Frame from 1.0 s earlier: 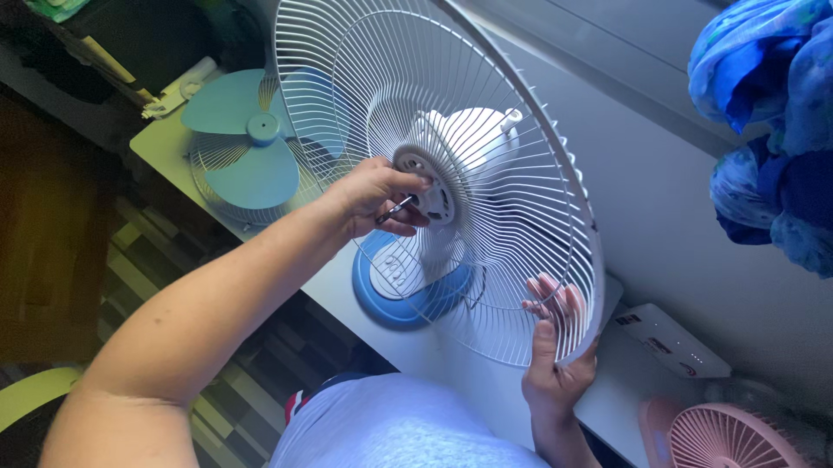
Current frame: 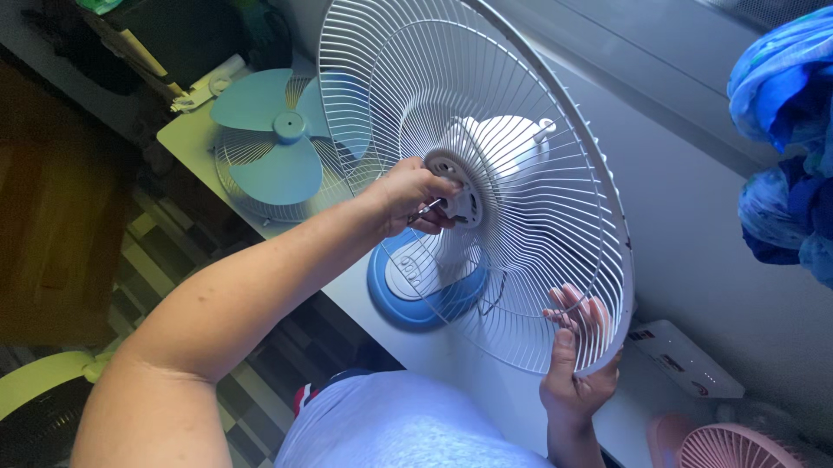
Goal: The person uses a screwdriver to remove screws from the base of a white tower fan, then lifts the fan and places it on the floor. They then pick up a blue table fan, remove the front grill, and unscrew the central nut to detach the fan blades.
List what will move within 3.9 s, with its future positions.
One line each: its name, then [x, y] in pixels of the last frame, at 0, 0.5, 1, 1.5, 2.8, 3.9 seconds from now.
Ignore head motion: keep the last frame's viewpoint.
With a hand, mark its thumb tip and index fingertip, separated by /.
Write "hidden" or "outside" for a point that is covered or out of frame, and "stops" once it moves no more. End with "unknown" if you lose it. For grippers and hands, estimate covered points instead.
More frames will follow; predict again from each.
white plastic grill locking nut: [442, 199] [449, 198] [457, 213] [461, 215] [466, 208] [455, 205]
left hand: [458, 187]/[460, 189] [461, 189]/[450, 183] [473, 238]/[454, 188] [471, 240]/[450, 196] [487, 237]/[453, 195] [473, 222]/[458, 186]
right hand: [567, 330]/[597, 301] [570, 336]/[602, 305] [587, 347]/[620, 316] [588, 359]/[622, 330] [578, 356]/[618, 325] [577, 343]/[611, 311]

